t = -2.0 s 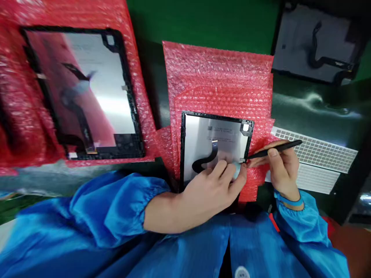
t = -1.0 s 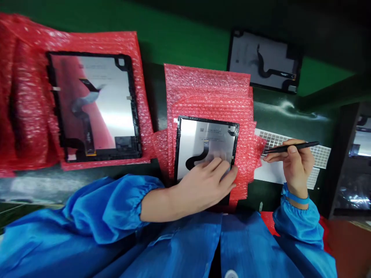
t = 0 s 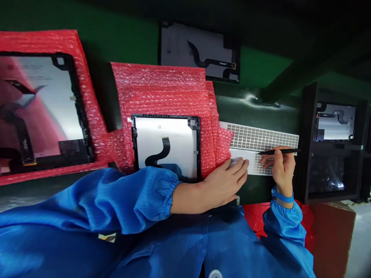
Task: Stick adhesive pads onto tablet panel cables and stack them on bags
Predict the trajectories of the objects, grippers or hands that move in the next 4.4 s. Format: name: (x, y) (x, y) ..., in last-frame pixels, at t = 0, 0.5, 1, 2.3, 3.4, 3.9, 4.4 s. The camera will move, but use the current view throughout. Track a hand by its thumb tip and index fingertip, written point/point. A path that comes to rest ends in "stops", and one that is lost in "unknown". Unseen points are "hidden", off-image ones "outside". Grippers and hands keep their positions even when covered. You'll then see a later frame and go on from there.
black tweezers: (279, 152) (282, 148) (169, 133) (200, 132) (239, 131) (234, 131) (237, 130)
tablet panel with flex cable: (166, 151) (166, 151) (166, 151) (166, 151) (33, 107) (55, 108) (55, 108)
left hand: (237, 193)/(247, 170) (241, 198)/(248, 176) (181, 182)/(185, 155) (158, 170)/(154, 169) outside unknown
right hand: (277, 150)/(274, 150) (284, 145)/(281, 147) (156, 130)/(167, 133) (194, 127)/(203, 131) (236, 128)/(236, 127) (231, 126)/(231, 127) (234, 125)/(233, 126)

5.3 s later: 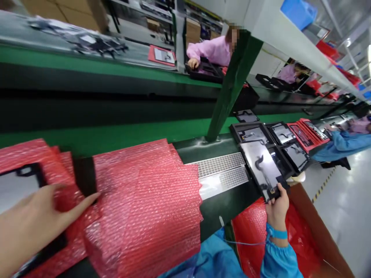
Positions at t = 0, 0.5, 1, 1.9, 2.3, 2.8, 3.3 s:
black tweezers: hidden hidden hidden (125, 151) (261, 166) (241, 172) (194, 175)
tablet panel with flex cable: (264, 168) (265, 146) (255, 135) stops
stack of red bubble bags: (145, 208) (145, 208) (145, 208) (145, 208) (145, 208) (145, 208) (158, 203)
red bubble bag: hidden hidden hidden (88, 186) (229, 160) (206, 194) (165, 193)
right hand: (275, 181)/(275, 188) (269, 151)/(267, 151) unknown

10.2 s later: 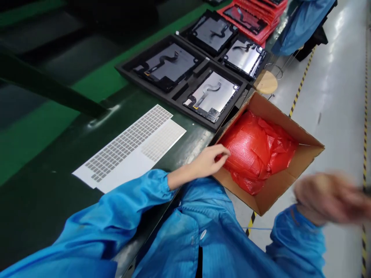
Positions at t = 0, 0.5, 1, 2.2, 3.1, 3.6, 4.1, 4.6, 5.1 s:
black tweezers: hidden hidden (241, 158) (229, 157) (244, 145) (268, 150) (294, 152) (310, 159) (298, 160)
bunch of red bubble bags: hidden (241, 149) (250, 148) (238, 140) (238, 146) (231, 142) (234, 140) (231, 140) (235, 142)
red bubble bag: hidden hidden hidden hidden hidden hidden (272, 150) (271, 154) (271, 179)
left hand: (226, 157)/(230, 159) (225, 173)/(228, 171) (245, 150)/(241, 147) (231, 144)/(230, 143) (226, 143)/(226, 138) (223, 140)/(222, 137) (221, 137)/(220, 134) (223, 139)/(224, 135) (224, 139)/(226, 136)

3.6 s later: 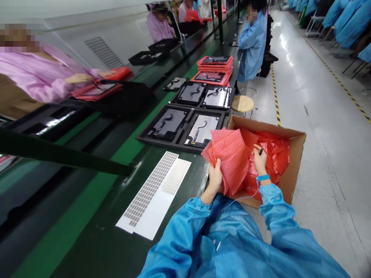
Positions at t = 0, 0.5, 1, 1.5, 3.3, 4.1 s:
black tweezers: (260, 151) (280, 145) (283, 145) (274, 149) (222, 171) (260, 147)
bunch of red bubble bags: (226, 157) (228, 154) (225, 155) (229, 156) (221, 156) (204, 163)
red bubble bag: hidden (263, 150) (255, 153) (263, 172) hidden hidden
left hand: (219, 157)/(219, 156) (216, 156)/(216, 154) (218, 156)/(219, 153) (219, 156)/(221, 154) (212, 166)/(210, 163) (192, 167)/(189, 162)
right hand: (252, 146)/(250, 144) (276, 143)/(276, 144) (273, 144)/(271, 145) (258, 162)/(266, 162) (214, 169)/(207, 164) (253, 143)/(254, 146)

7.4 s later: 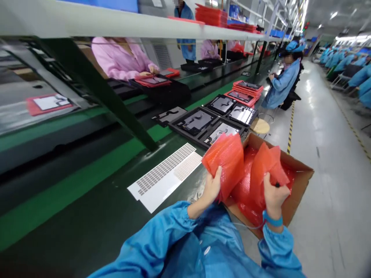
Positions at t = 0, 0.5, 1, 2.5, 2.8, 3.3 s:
black tweezers: (277, 185) (198, 174) (150, 170) (163, 172) (160, 180) hidden
bunch of red bubble bags: (225, 163) (191, 179) (136, 214) (130, 219) (126, 223) (129, 221)
left hand: (220, 168)/(220, 165) (157, 175)/(170, 164) (73, 205)/(95, 200) (74, 257)/(70, 250) (80, 263)/(66, 261) (106, 137)/(102, 138)
right hand: (266, 173)/(268, 177) (180, 180)/(177, 168) (137, 184)/(147, 167) (148, 178)/(156, 177) (147, 184)/(154, 185) (132, 205)/(127, 198)

